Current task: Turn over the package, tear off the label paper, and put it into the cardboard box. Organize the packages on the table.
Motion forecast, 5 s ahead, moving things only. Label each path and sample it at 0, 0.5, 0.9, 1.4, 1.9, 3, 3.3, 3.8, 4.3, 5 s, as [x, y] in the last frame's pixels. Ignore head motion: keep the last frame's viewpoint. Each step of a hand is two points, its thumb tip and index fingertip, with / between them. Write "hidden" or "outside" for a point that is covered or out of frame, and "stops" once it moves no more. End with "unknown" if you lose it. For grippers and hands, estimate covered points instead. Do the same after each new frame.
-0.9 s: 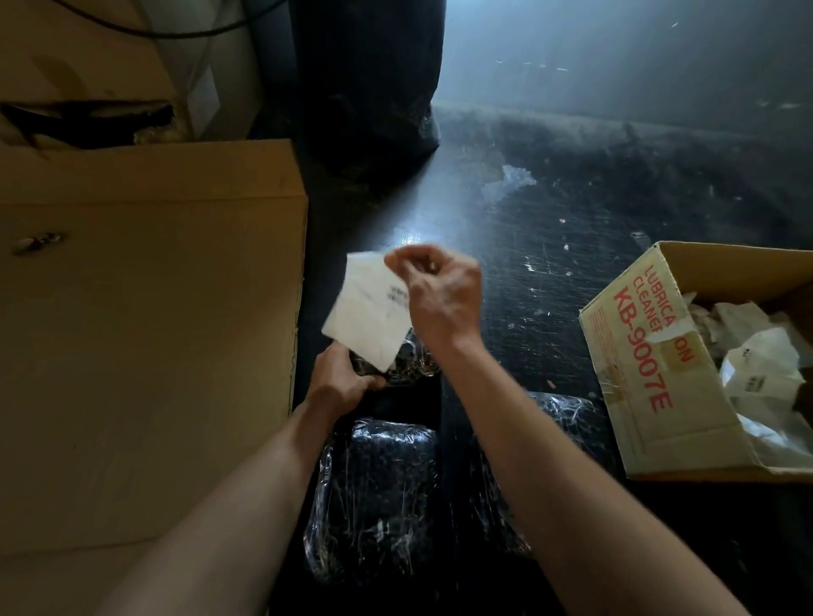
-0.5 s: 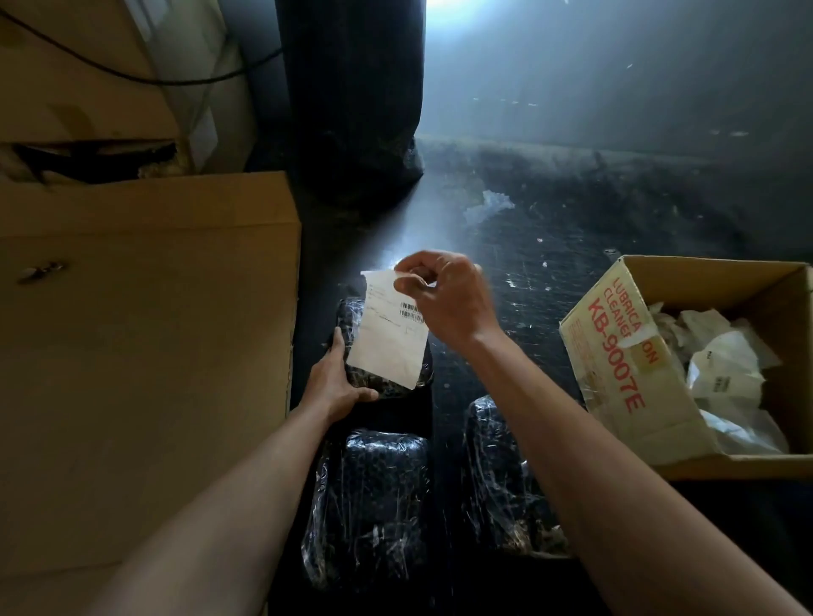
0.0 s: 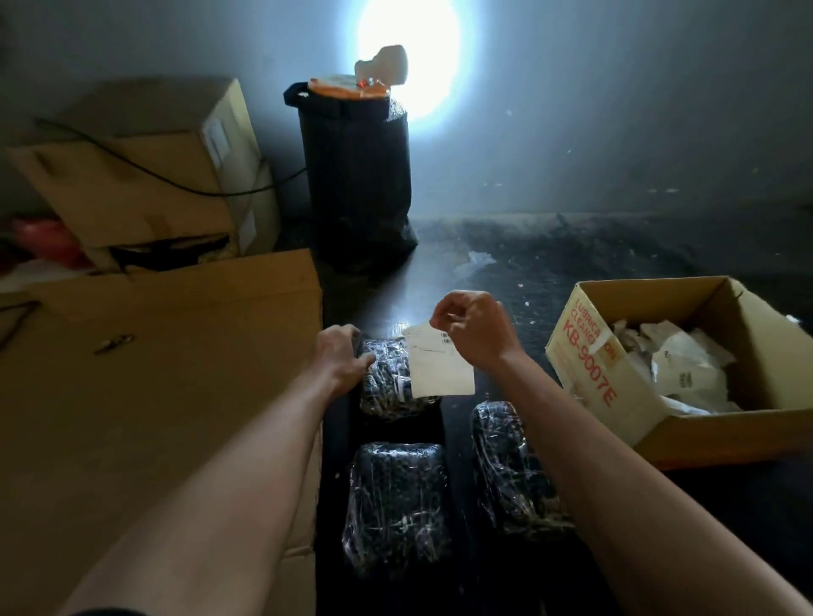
white paper label: [438, 361] [570, 377] [660, 354] [721, 365] [703, 382] [701, 381] [680, 370] stops
left hand: [374, 355]/[357, 340] [486, 335]/[465, 296] [608, 337]/[578, 306] [660, 360]/[637, 345] [654, 373]/[626, 342] [644, 365]/[607, 341] [593, 363]/[570, 353] [419, 373]/[405, 356] [389, 391]/[353, 361] [395, 411]/[352, 358]
right hand: [438, 326]/[434, 323] [582, 313]/[580, 319] [714, 311]/[714, 306] [766, 322]/[763, 324] [741, 357]/[740, 354] [709, 337]/[708, 334] [641, 338]/[637, 329] [480, 360]/[489, 351] [420, 396]/[429, 370] [414, 401]/[433, 343]

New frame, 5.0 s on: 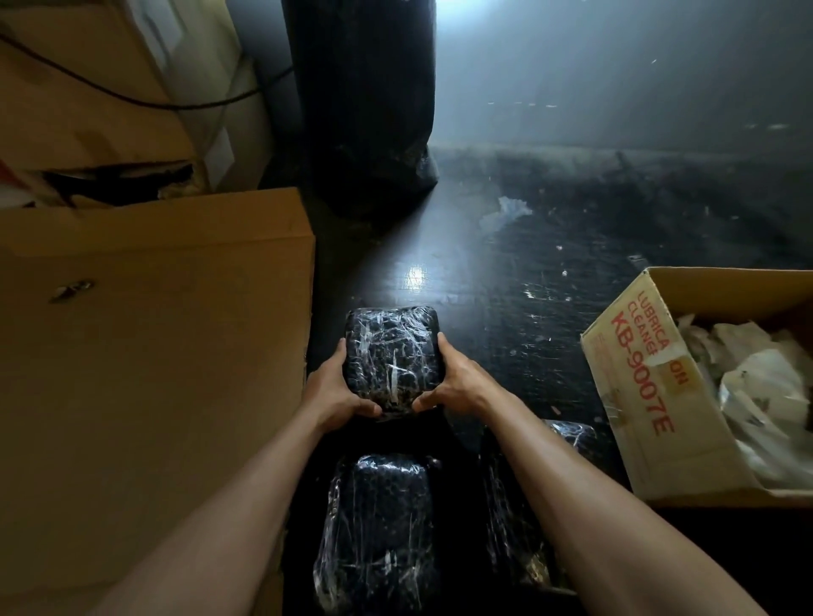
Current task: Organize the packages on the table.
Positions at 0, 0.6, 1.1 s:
black plastic-wrapped package: [393, 358] [367, 472] [382, 539]
left hand: [388, 416]/[342, 338] [348, 586]/[305, 428] outside/[320, 476]
right hand: [412, 409]/[444, 329] [379, 568]/[436, 433] outside/[452, 508]

